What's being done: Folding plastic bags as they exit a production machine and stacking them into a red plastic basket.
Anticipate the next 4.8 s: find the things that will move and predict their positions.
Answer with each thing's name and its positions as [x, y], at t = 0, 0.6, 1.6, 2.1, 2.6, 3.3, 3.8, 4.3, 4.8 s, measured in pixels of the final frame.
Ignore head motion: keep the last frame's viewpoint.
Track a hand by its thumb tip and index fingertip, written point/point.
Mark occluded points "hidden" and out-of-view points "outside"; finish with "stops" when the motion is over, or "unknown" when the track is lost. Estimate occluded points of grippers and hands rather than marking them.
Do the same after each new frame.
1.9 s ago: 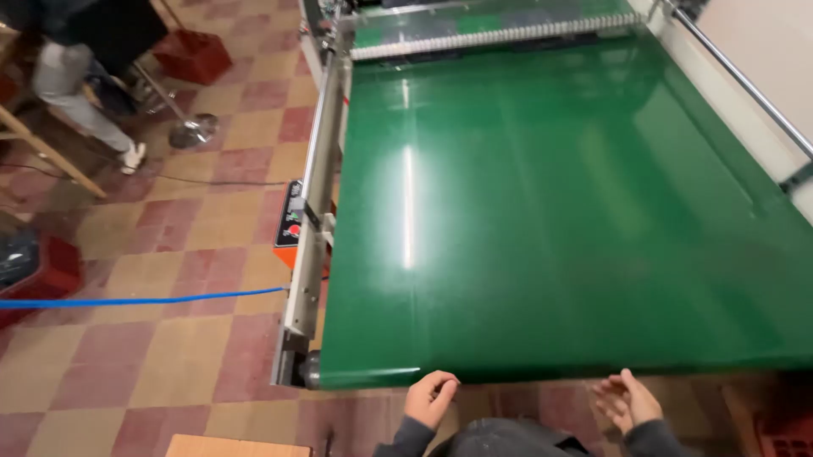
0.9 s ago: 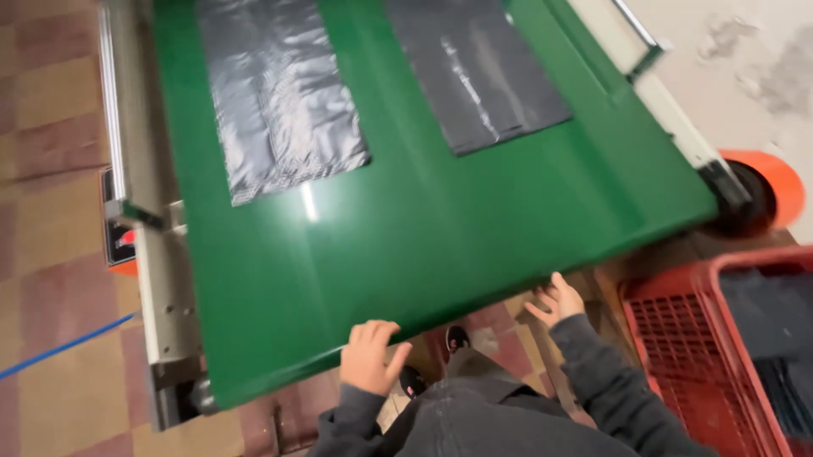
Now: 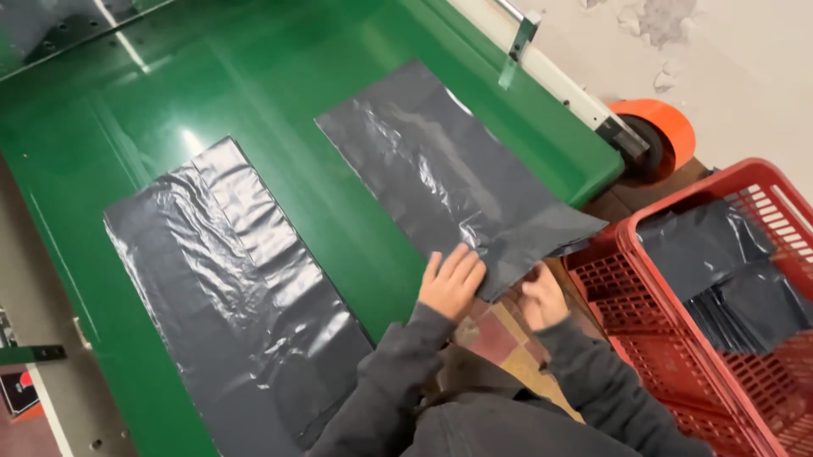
dark gray plastic bag: [451, 178] [410, 166] [398, 168] [400, 173] [421, 198] [415, 206] [440, 222] [446, 212] [463, 197]
dark gray plastic bag: [241, 311] [241, 311] [241, 311] [241, 311] [241, 311] [241, 311] [241, 311] [241, 311] [261, 293]
left hand: [474, 272]/[484, 262] [347, 161]/[340, 158] [372, 159]/[386, 167] [349, 164]/[377, 166] [357, 199]/[341, 200] [397, 258]/[374, 213] [398, 200]/[405, 227] [414, 200]/[400, 209] [323, 381]/[270, 368]
right hand: [518, 288]/[520, 255] [459, 142]/[468, 127] [415, 114]/[416, 103] [415, 123]/[414, 114] [480, 203]/[477, 188] [439, 195]/[447, 152] [469, 236]/[463, 242] [469, 204]/[475, 192] [413, 293]/[393, 242]

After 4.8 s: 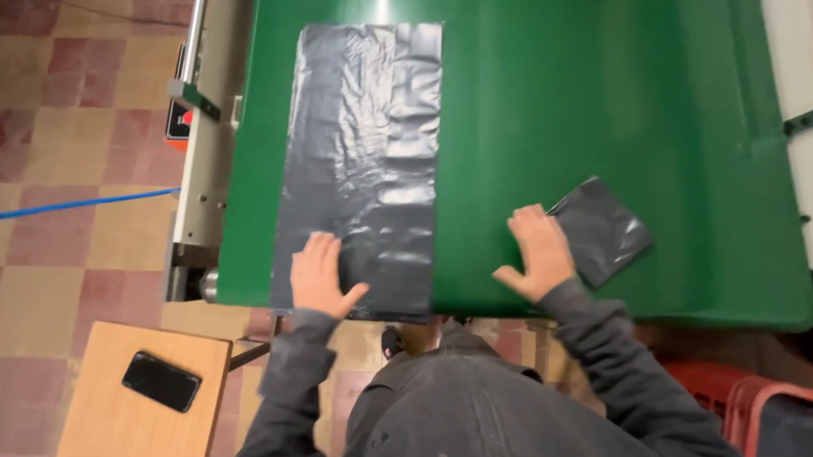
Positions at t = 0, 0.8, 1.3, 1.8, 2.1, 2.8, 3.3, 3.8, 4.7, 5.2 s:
dark gray plastic bag: [601, 231] [601, 231] [601, 231] [601, 231] [601, 231] [601, 231] [601, 231] [573, 226] [740, 338] outside
dark gray plastic bag: [362, 171] [369, 197] [380, 140] [375, 150] [374, 173] [402, 192] [434, 208] [591, 224] [782, 350] outside
left hand: [371, 284]/[338, 241] [278, 312]/[285, 290] [303, 70]/[294, 67] [343, 111]/[354, 110] [280, 136]/[306, 148] [373, 199]/[364, 212] [415, 182]/[401, 170] [593, 203]/[566, 194] outside [616, 295]/[621, 281]
right hand: [492, 271]/[510, 215] [425, 298]/[422, 291] [411, 66]/[421, 52] [401, 81]/[405, 69] [419, 149]/[418, 154] [386, 241]/[363, 227] [446, 226]/[450, 224] [634, 232]/[658, 230] outside outside

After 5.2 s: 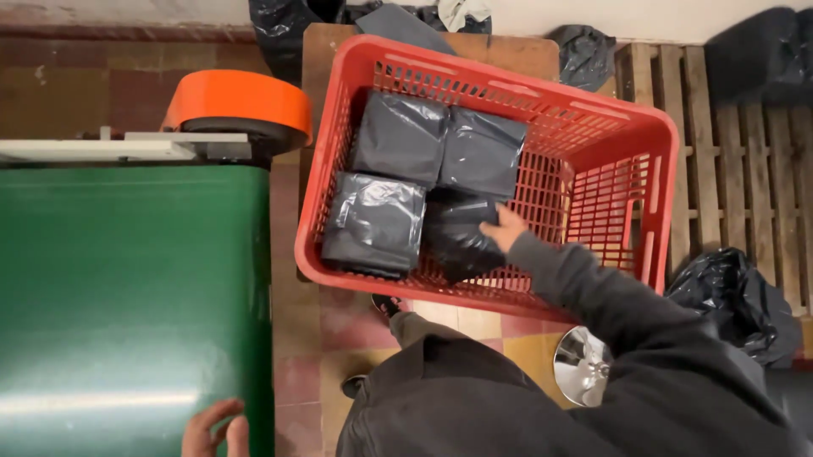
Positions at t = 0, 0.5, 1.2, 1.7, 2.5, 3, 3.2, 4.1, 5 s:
dark gray plastic bag: [464, 234] [449, 235] [446, 235] hidden hidden hidden hidden hidden hidden
left hand: [242, 419]/[230, 407] [240, 415]/[231, 403] outside outside outside outside outside outside outside
right hand: [483, 229]/[479, 208] [473, 251]/[479, 241] [463, 248]/[464, 239] outside outside outside [231, 451]/outside [279, 387]/[297, 364] [245, 366]/[228, 351]

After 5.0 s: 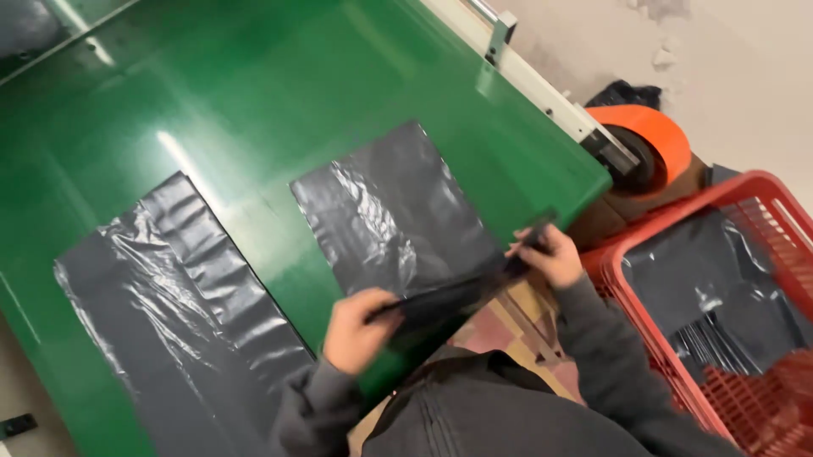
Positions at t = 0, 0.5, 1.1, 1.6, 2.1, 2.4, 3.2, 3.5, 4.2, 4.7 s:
dark gray plastic bag: [406, 235] [391, 217] [389, 215] [407, 249] [392, 255] [428, 249] [439, 222] stops
dark gray plastic bag: [191, 330] [191, 330] [191, 330] [191, 330] [191, 330] [191, 330] [224, 342] [236, 329] [247, 300] [252, 286]
left hand: [400, 317]/[402, 306] [321, 216]/[315, 227] [328, 209]/[363, 205] [347, 267]/[314, 260] [394, 310]/[360, 271] [430, 296]/[410, 307] [343, 351]/[316, 338] outside/[252, 442] [159, 366]/[145, 362] [121, 290]/[86, 298]
right hand: [515, 256]/[517, 236] [413, 156]/[414, 126] [401, 152]/[398, 140] [467, 257]/[461, 236] [422, 225]/[422, 180] [426, 318]/[408, 297] [420, 350]/[406, 319] [363, 407]/[311, 392] [275, 256]/[275, 248] [225, 219]/[217, 195]

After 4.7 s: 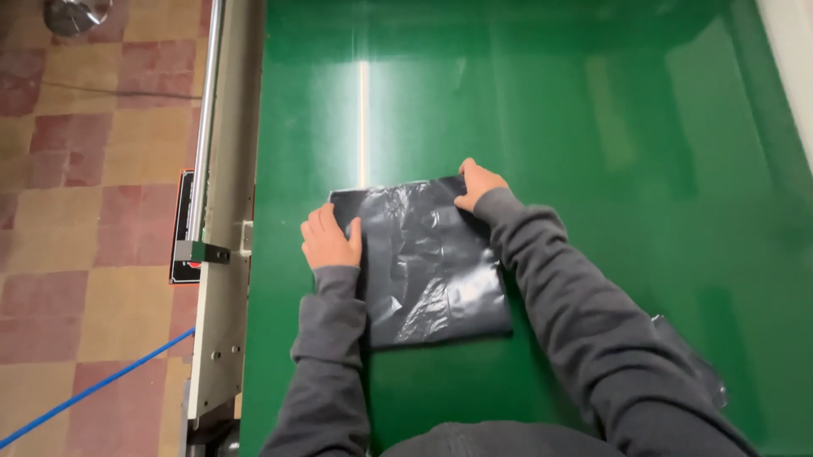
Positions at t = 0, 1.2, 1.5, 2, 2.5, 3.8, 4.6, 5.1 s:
dark gray plastic bag: [689, 362] [689, 362] [689, 362] [689, 362] [669, 387] outside outside outside
dark gray plastic bag: [422, 264] [445, 329] [452, 309] [604, 398] [665, 372] outside outside outside
left hand: [358, 218]/[331, 207] [440, 349]/[431, 366] [436, 311]/[415, 317] [590, 421]/[569, 403] [654, 356]/[622, 345] outside outside outside
right hand: [458, 202]/[464, 174] [459, 403]/[435, 394] [480, 323]/[479, 316] [605, 417]/[641, 397] [687, 410]/[713, 407] outside outside outside

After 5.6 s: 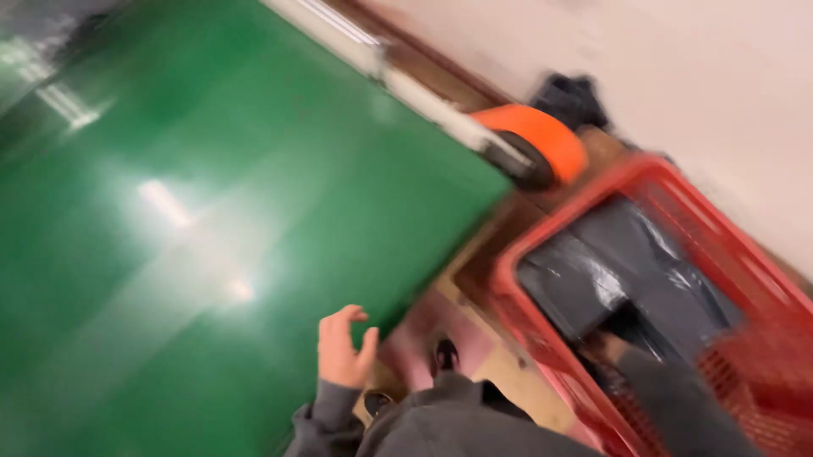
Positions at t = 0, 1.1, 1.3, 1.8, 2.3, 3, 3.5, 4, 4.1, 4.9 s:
dark gray plastic bag: hidden outside outside outside outside outside outside outside [235, 244] [287, 254]
left hand: [370, 334]/[357, 309] outside outside outside outside/[213, 443] [242, 419]/[183, 397] [270, 399]/[214, 371] [349, 368]/[322, 323] [354, 358]/[329, 318] [191, 258]/[201, 261]
right hand: [583, 349]/[577, 336] outside outside outside [245, 388]/[199, 439] [417, 286]/[404, 301] [404, 288]/[415, 293] [414, 292]/[417, 291] [406, 296]/[415, 289] [318, 181]/[317, 165]

